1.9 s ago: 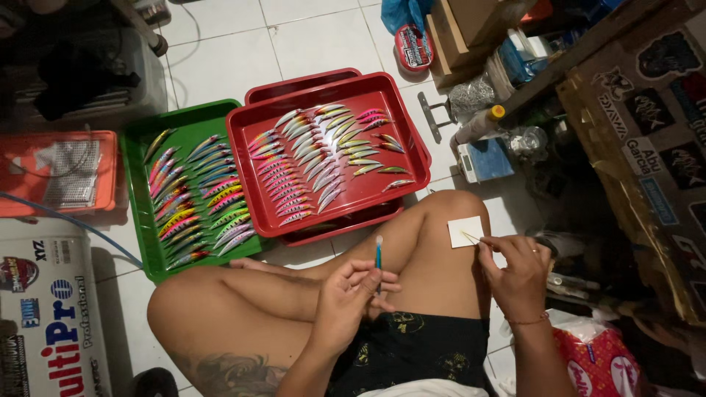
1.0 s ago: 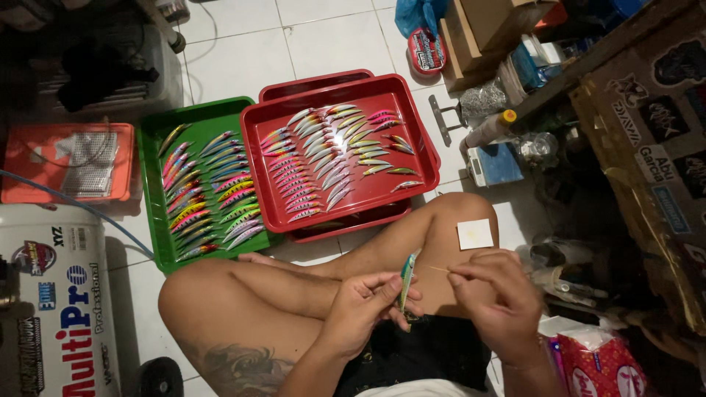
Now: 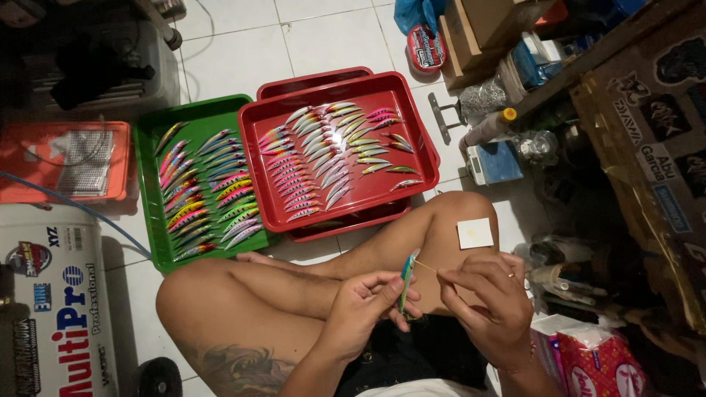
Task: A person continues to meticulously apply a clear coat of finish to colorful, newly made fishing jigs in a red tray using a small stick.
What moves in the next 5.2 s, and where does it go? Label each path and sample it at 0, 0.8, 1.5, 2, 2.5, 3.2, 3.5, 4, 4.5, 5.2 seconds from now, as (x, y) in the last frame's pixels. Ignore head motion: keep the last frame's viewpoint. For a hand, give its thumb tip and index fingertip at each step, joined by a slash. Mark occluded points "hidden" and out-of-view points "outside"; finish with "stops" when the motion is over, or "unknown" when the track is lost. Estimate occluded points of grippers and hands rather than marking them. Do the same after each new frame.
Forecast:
thin wooden stick: (427, 267) (522, 215) (516, 216) (517, 215) (489, 243) (482, 240) (485, 242) (439, 275) (435, 271) (445, 275)
blue-backed yellow and silver fishing jig: (407, 279) (388, 218) (370, 191) stops
blue-backed yellow and silver fishing jig: (376, 168) (376, 168) (376, 168) (379, 165) (390, 207) (389, 258) (410, 265) (415, 275) stops
left hand: (401, 283)/(415, 282) (384, 234)/(380, 224) (363, 188)/(358, 187) (368, 173)/(362, 169) (359, 190)/(362, 192) (389, 265)/(382, 246) (408, 279)/(408, 267) (414, 293)/(412, 276) stops
right hand: (442, 278)/(440, 275) (527, 225)/(524, 228) (518, 226)/(518, 227) (517, 227)/(517, 227) (500, 252)/(500, 251) (492, 250)/(493, 247) (499, 252)/(499, 250) (453, 282)/(455, 276) (450, 282)/(451, 277) (455, 281)/(460, 277)

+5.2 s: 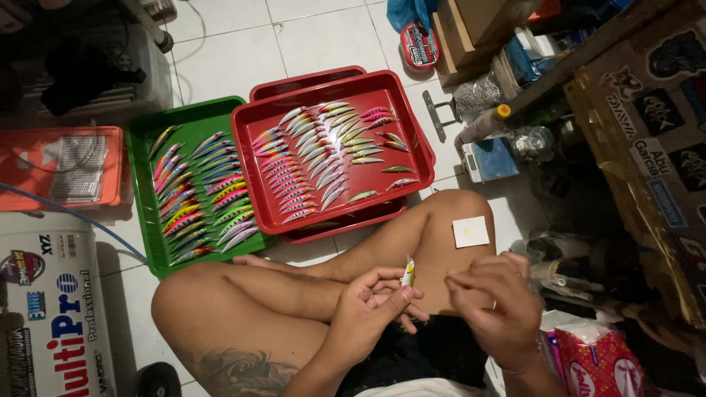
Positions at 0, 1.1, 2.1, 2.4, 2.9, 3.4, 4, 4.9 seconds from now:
thin wooden stick: (438, 276) (476, 234) (429, 275) (427, 273) (429, 273) (429, 274) (471, 244) (512, 215)
blue-backed yellow and silver fishing jig: (408, 275) (392, 270) (397, 274) (397, 274) (398, 274) (397, 273) (381, 234) (364, 186)
left hand: (409, 293)/(408, 277) (383, 267)/(398, 269) (384, 271)/(394, 275) (384, 271)/(395, 277) (384, 270)/(395, 274) (384, 271)/(394, 275) (371, 236)/(381, 236) (362, 188)/(358, 186)
right hand: (448, 281)/(453, 277) (488, 243)/(487, 242) (444, 280)/(443, 274) (443, 278)/(442, 273) (445, 280)/(444, 275) (445, 282)/(444, 277) (514, 238)/(508, 233) (514, 227)/(512, 226)

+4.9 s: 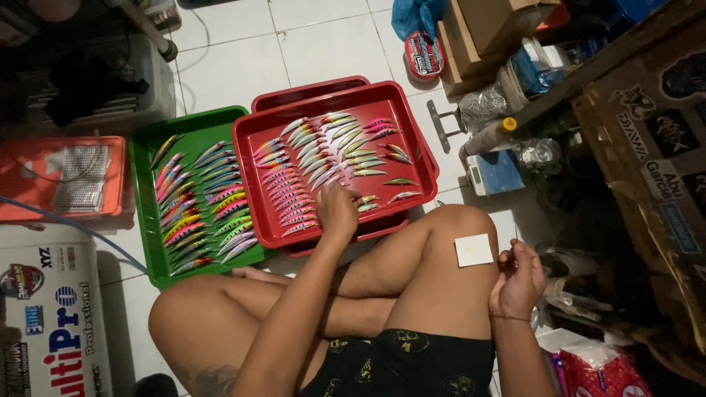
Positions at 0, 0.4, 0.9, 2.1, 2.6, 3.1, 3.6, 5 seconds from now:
thin wooden stick: (516, 234) (515, 231) (515, 235) (480, 260) (469, 273) (420, 297) (421, 296) (485, 262)
blue-backed yellow and silver fishing jig: (368, 172) (369, 172) (374, 182) (382, 284) (393, 305) (393, 309) (397, 310) (399, 296)
left hand: (363, 201)/(359, 199) (354, 182)/(349, 179) (352, 180)/(354, 175) (385, 284)/(396, 271) (388, 292)/(408, 279) (401, 310)/(410, 291) (403, 313)/(414, 295) (393, 302)/(399, 293)
right hand: (518, 246)/(516, 245) (517, 244)/(515, 243) (518, 247)/(516, 245) (494, 269)/(489, 268) (482, 284)/(480, 280) (436, 305)/(435, 299) (438, 304)/(435, 302) (495, 275)/(497, 270)

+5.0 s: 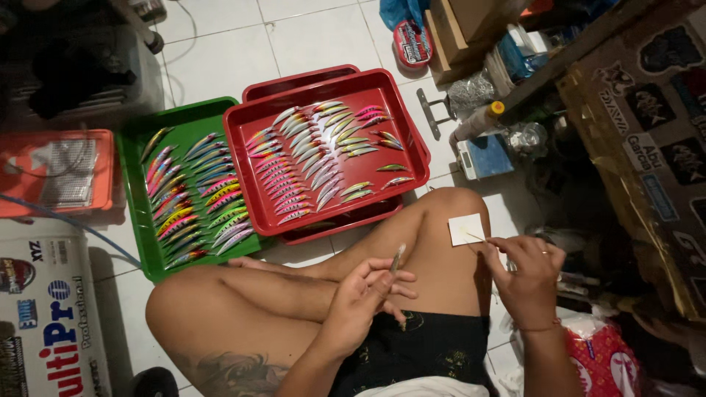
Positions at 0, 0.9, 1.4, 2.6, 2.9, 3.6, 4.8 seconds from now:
thin wooden stick: (477, 237) (473, 231) (432, 274) (446, 270) (507, 212) stops
blue-backed yellow and silver fishing jig: (396, 262) (398, 262) (391, 274) (392, 273) (374, 226) (360, 177) (360, 180)
blue-backed yellow and silver fishing jig: (362, 151) (362, 151) (362, 151) (362, 151) (362, 151) (362, 151) (376, 158)
left hand: (390, 276)/(395, 268) (387, 270)/(392, 268) (380, 267)/(385, 275) (380, 265)/(387, 271) (367, 236)/(371, 221) (355, 178)/(350, 177) (350, 170)/(349, 167)
right hand: (486, 249)/(488, 244) (486, 246)/(484, 239) (446, 280)/(447, 272) (454, 274)/(456, 270) (515, 226)/(514, 225) (507, 224)/(506, 224) (508, 225)/(506, 223)

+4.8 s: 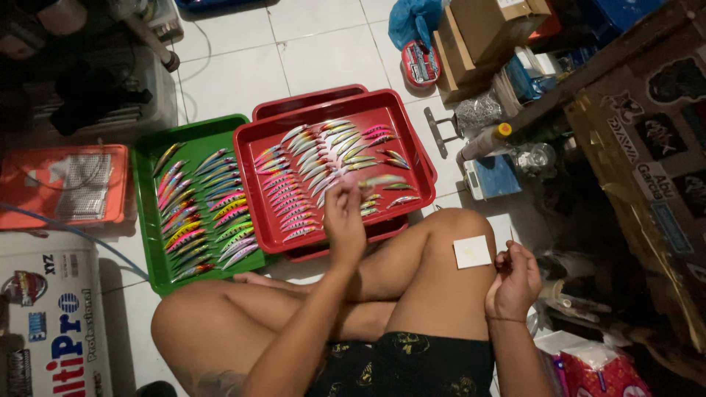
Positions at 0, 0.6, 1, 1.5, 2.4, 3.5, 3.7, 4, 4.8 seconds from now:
thin wooden stick: (512, 235) (484, 264) (475, 259) (475, 262) (426, 289) (467, 265) (481, 256) (484, 261) (475, 258)
blue-backed yellow and silver fishing jig: (382, 180) (375, 275) (381, 269) (398, 281) (407, 293) (401, 286) (401, 286) (400, 291) (391, 276)
left hand: (355, 192)/(354, 188) (378, 274)/(377, 261) (392, 286)/(384, 264) (402, 294)/(398, 282) (410, 306)/(411, 297) (409, 310)/(407, 286) (408, 310)/(405, 285) (400, 294)/(405, 285) (394, 292)/(395, 281)
right hand: (514, 248)/(513, 246) (493, 273)/(493, 269) (487, 268)/(484, 266) (493, 274)/(489, 268) (442, 298)/(440, 295) (483, 277)/(480, 271) (497, 269)/(496, 264) (498, 274)/(495, 270) (487, 267)/(485, 267)

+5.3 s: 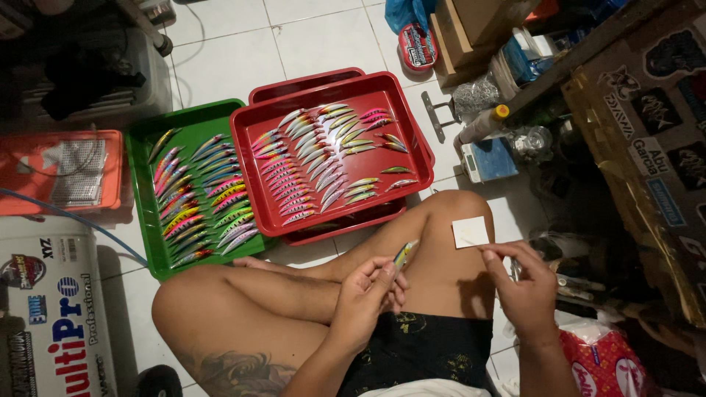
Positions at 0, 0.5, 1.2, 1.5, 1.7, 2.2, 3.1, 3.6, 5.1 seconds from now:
thin wooden stick: (472, 244) (429, 261) (428, 258) (428, 259) (428, 259) (460, 253) (504, 214) (503, 213) (481, 239)
blue-backed yellow and silver fishing jig: (403, 259) (401, 269) (406, 263) (406, 262) (407, 262) (403, 263) (364, 167) stops
yellow and silver fishing jig: (359, 149) (359, 149) (359, 149) (359, 149) (359, 149) (359, 149) (359, 149) (360, 143) (387, 273)
left hand: (393, 268)/(400, 268) (392, 268)/(399, 279) (397, 270)/(402, 275) (398, 268)/(402, 274) (397, 269)/(403, 274) (393, 265)/(400, 274) (365, 171)/(359, 168) (351, 157)/(348, 157) (377, 248)/(390, 253)
right hand: (488, 254)/(484, 252) (444, 269)/(443, 265) (442, 267)/(438, 263) (443, 270)/(441, 266) (444, 270)/(442, 268) (471, 262)/(470, 260) (508, 228)/(506, 226) (507, 227)/(506, 226) (493, 252)/(491, 246)

